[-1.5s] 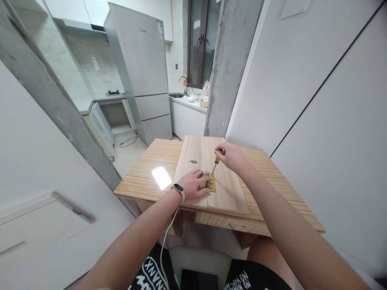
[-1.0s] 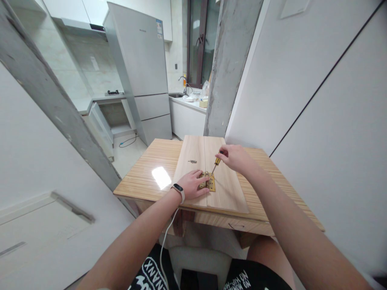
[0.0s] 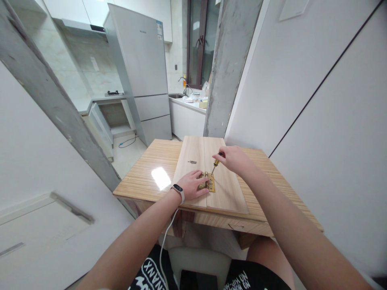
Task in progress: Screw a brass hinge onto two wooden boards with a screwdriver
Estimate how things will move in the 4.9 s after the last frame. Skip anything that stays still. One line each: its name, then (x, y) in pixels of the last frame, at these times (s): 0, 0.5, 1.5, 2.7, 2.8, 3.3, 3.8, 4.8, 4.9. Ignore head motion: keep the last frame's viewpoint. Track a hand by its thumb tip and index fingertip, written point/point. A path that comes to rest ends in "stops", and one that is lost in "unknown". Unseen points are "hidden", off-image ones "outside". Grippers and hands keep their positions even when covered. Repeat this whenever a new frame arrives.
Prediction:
right hand: (215, 155)/(220, 158) (221, 158)/(215, 157) stops

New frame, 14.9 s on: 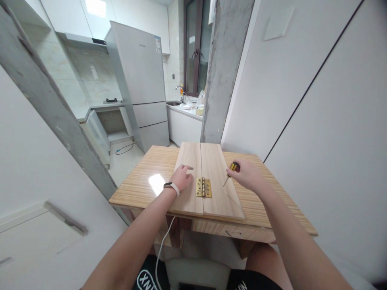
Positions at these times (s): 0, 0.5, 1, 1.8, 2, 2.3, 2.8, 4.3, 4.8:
yellow and black screwdriver: (232, 171) (235, 184) (235, 185) (234, 186) (234, 186) (234, 187) (231, 186) (206, 168) (202, 165)
small metal screw: hidden hidden (185, 166) (199, 179) stops
left hand: (190, 174)/(192, 169) (185, 168)/(188, 163) (182, 167)/(186, 163) (195, 180)/(198, 181) (196, 182)/(200, 182) (196, 181)/(200, 183) (198, 183)/(201, 185) stops
right hand: (229, 170)/(233, 173) (231, 180)/(235, 186) (231, 182)/(235, 188) (230, 184)/(233, 188) (230, 184)/(233, 188) (230, 185)/(233, 189) (227, 185)/(230, 187) (207, 170)/(205, 166) (205, 166)/(201, 165)

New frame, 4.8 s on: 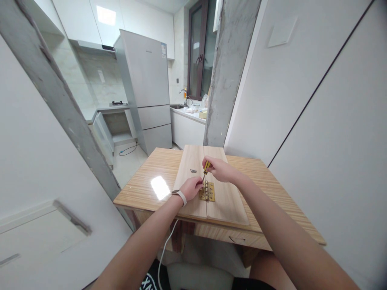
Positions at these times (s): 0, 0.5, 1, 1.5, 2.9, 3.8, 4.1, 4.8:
right hand: (210, 170)/(205, 168) (209, 171)/(205, 169) (203, 168)/(207, 166) (202, 167)/(202, 166) (206, 165)/(199, 165) (208, 163)/(204, 164) (203, 163)/(209, 165) (203, 164)/(204, 165)

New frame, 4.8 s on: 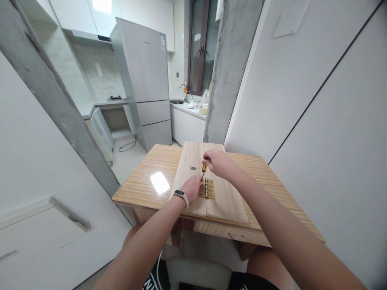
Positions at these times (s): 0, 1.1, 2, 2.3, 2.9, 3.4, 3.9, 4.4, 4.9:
left hand: (202, 182)/(202, 184) (202, 182)/(203, 185) (206, 191)/(203, 184) (206, 191)/(203, 184) (207, 191)/(204, 181) (210, 198)/(205, 180) stops

